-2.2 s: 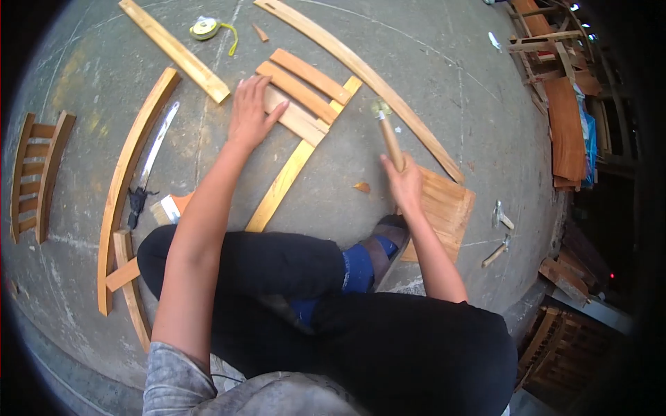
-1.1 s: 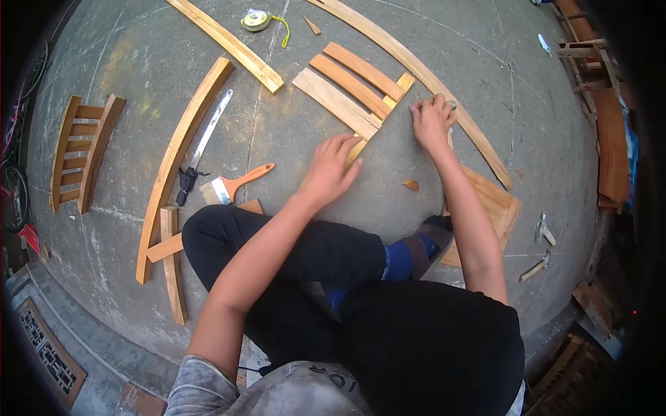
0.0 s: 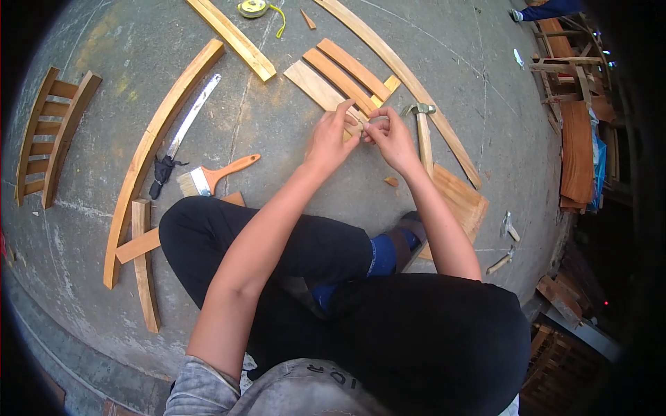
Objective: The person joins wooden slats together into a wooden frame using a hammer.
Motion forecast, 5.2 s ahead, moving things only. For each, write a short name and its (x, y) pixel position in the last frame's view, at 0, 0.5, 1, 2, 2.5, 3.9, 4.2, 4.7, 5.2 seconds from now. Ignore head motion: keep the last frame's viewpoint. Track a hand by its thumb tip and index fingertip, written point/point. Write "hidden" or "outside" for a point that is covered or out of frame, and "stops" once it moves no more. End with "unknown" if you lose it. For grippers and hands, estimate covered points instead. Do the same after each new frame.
left hand: (356, 135)/(353, 101) (354, 135)/(355, 104) (353, 134)/(351, 104) (356, 134)/(352, 105) (356, 133)/(353, 104) (354, 131)/(353, 110) (355, 127)/(353, 122) (354, 128)/(354, 116) (354, 129)/(354, 112)
right hand: (366, 125)/(371, 117) (362, 128)/(366, 122) (360, 132)/(364, 131) (360, 130)/(365, 129) (361, 130)/(365, 129) (383, 135)/(388, 132) (425, 168)/(439, 160) (418, 168)/(433, 160) (419, 160)/(433, 152)

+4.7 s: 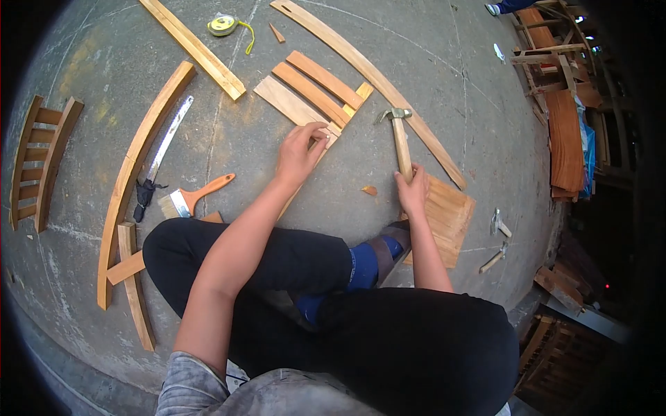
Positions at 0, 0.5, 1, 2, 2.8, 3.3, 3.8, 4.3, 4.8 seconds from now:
claw hammer with wooden handle: (401, 141) (401, 141) (389, 148) (364, 161) (365, 161) (360, 160) (364, 162) (357, 166) (363, 162)
right hand: (396, 174)/(412, 164) (397, 166)/(412, 157) (386, 168)/(388, 165) (369, 181)/(374, 172) (367, 183)/(371, 174) (367, 183)/(374, 169) (366, 185)/(373, 175) (363, 188)/(369, 177) (366, 183)/(373, 173)

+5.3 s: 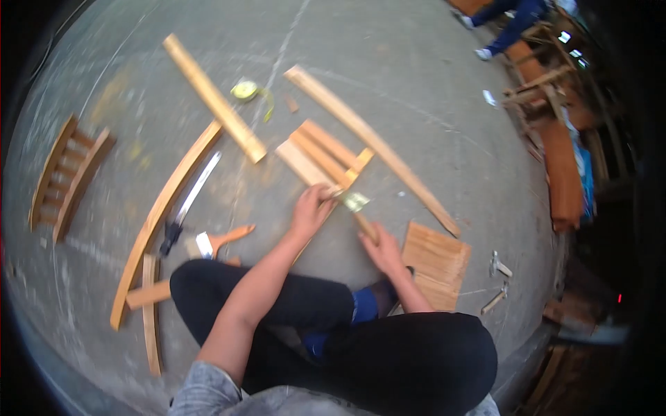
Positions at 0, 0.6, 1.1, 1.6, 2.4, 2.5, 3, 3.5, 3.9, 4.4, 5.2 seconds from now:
claw hammer with wooden handle: (362, 219) (365, 219) (368, 216) (367, 215) (370, 208) (371, 206) (379, 207) (370, 205) (365, 214) (363, 213) (398, 203)
left hand: (331, 201)/(326, 187) (327, 218)/(325, 174) (326, 218)/(329, 178) (326, 217)/(324, 170) (335, 208)/(321, 169) (333, 207)/(318, 166) (305, 167)/(275, 165) (306, 169)/(292, 164) (302, 169)/(291, 167) (301, 173)/(289, 172) (302, 172)/(290, 173)
right hand: (362, 234)/(369, 226) (364, 234)/(370, 228) (367, 231)/(372, 227) (367, 233)/(373, 225) (370, 222)/(379, 224) (370, 220)/(378, 225) (371, 219)/(370, 227) (368, 222)/(374, 223) (366, 229)/(372, 223) (357, 234)/(362, 232) (371, 229)/(377, 238)

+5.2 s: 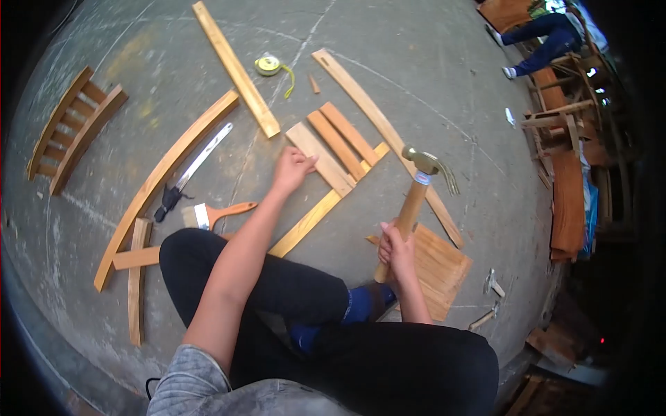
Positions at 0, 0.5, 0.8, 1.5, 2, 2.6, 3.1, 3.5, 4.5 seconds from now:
claw hammer with wooden handle: (412, 202) (425, 205) (387, 216) (376, 213) (378, 212) (381, 215) (392, 208) (382, 221) (371, 228)
left hand: (315, 156)/(303, 155) (316, 155)/(305, 154) (324, 163)/(303, 155) (334, 171)/(298, 155) (338, 178)/(296, 153) stops
right hand: (380, 225)/(385, 236) (400, 220)/(402, 220) (384, 232)/(389, 231) (378, 234)/(381, 234) (381, 232)/(384, 229) (387, 233)/(391, 226) (389, 227)/(394, 230) (372, 237)/(376, 246) (359, 239)/(359, 254)

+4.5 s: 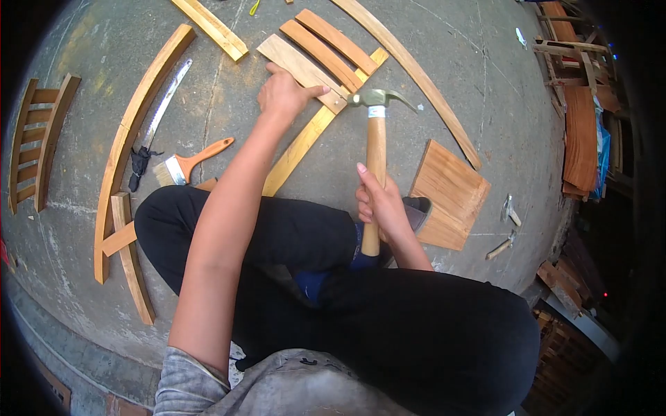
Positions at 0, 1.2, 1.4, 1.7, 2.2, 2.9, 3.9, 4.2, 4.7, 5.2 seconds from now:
claw hammer with wooden handle: (376, 149) (387, 126) (402, 127) (394, 124) (408, 124) (377, 140) (412, 118) (389, 122) (386, 130) (401, 128)
left hand: (328, 92)/(272, 70) (328, 92)/(274, 70) (329, 93)/(271, 71) (328, 93)/(271, 70) (328, 92)/(274, 72) (328, 93)/(270, 70) (328, 94)/(275, 74) (313, 88)/(292, 55) (310, 93)/(309, 61) (311, 91)/(310, 62)
right hand: (361, 165)/(363, 183) (395, 151)/(398, 143) (396, 147)/(399, 142) (395, 148)/(398, 144) (396, 149)/(399, 147) (371, 168)/(378, 178) (402, 148)/(401, 148) (398, 149)/(402, 145) (392, 151)/(395, 149) (391, 145)/(394, 140)

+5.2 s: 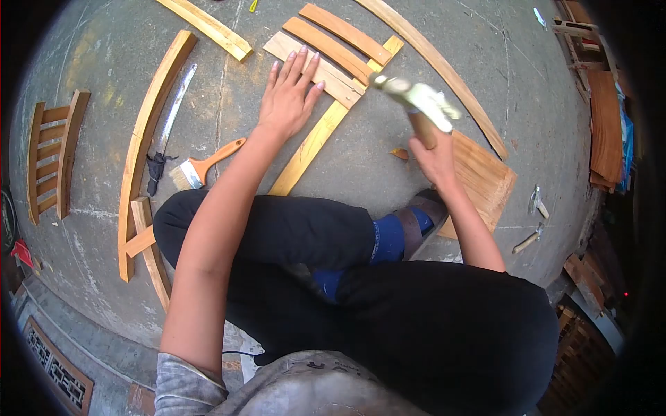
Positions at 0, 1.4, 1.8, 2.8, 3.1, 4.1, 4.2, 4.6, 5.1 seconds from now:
claw hammer with wooden handle: (419, 120) (418, 114) (400, 112) (398, 120) (396, 119) (159, 64) (165, 79) (139, 36) (110, 58)
wooden frame of a yellow rail with three slats: (337, 76) (335, 53) (320, 56) (146, 59) (145, 66) (141, 73) stops
left hand: (320, 85)/(316, 54) (316, 108)/(295, 93) (296, 115)/(271, 105) (152, 103)/(136, 99) (147, 116)/(135, 115) stops
right hand: (409, 138)/(412, 133) (415, 140)/(418, 142) (396, 143)/(402, 150) (389, 150)/(398, 161) (387, 149)/(394, 157) (179, 97)/(211, 86) (181, 108)/(206, 99) (140, 104)/(161, 85) (122, 122)/(139, 108)

